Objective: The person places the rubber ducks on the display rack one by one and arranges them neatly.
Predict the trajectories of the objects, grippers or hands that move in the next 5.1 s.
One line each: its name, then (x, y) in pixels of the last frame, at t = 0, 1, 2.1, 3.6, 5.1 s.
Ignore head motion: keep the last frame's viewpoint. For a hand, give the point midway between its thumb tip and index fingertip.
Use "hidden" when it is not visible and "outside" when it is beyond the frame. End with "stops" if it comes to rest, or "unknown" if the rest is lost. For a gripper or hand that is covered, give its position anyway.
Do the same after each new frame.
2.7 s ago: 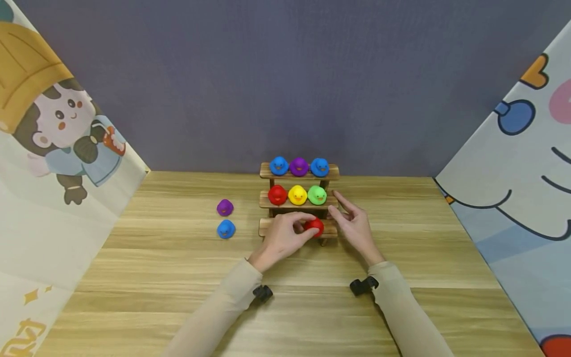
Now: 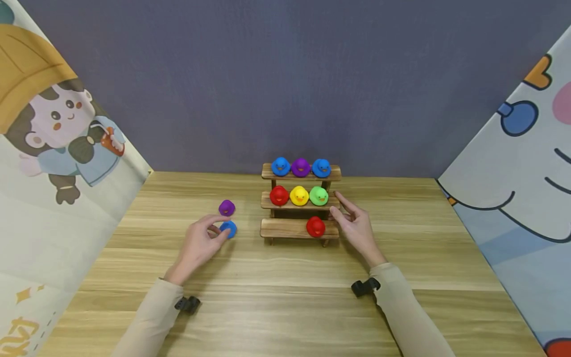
blue rubber duck: (228, 230) (228, 230) (232, 228) (268, 228) (296, 226)
left hand: (230, 226) (228, 231) (231, 227) (270, 229) (302, 227)

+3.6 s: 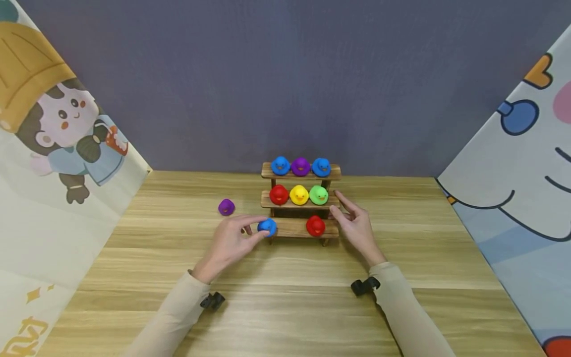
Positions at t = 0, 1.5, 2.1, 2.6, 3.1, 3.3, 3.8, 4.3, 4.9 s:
blue rubber duck: (268, 228) (296, 226) stops
left hand: (270, 229) (302, 226) (303, 227) (304, 227) (303, 227) (302, 227) (288, 227) (267, 222) (239, 211)

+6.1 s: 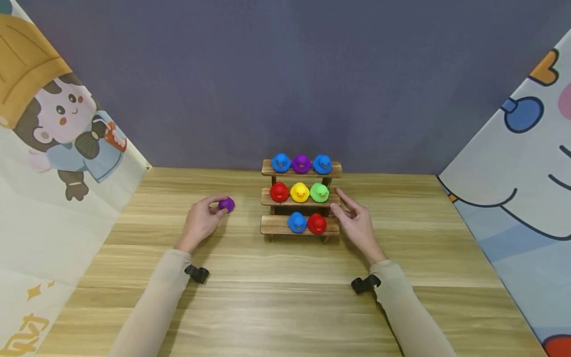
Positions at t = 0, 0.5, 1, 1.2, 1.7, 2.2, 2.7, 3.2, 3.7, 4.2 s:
purple rubber duck: (227, 204) (227, 206) (230, 206) (233, 207) (240, 210) (245, 214) (252, 217) (262, 220) (274, 222) (278, 223)
left hand: (227, 205) (227, 205) (231, 207) (234, 208) (241, 211) (247, 215) (254, 218) (265, 221) (276, 223) (282, 226)

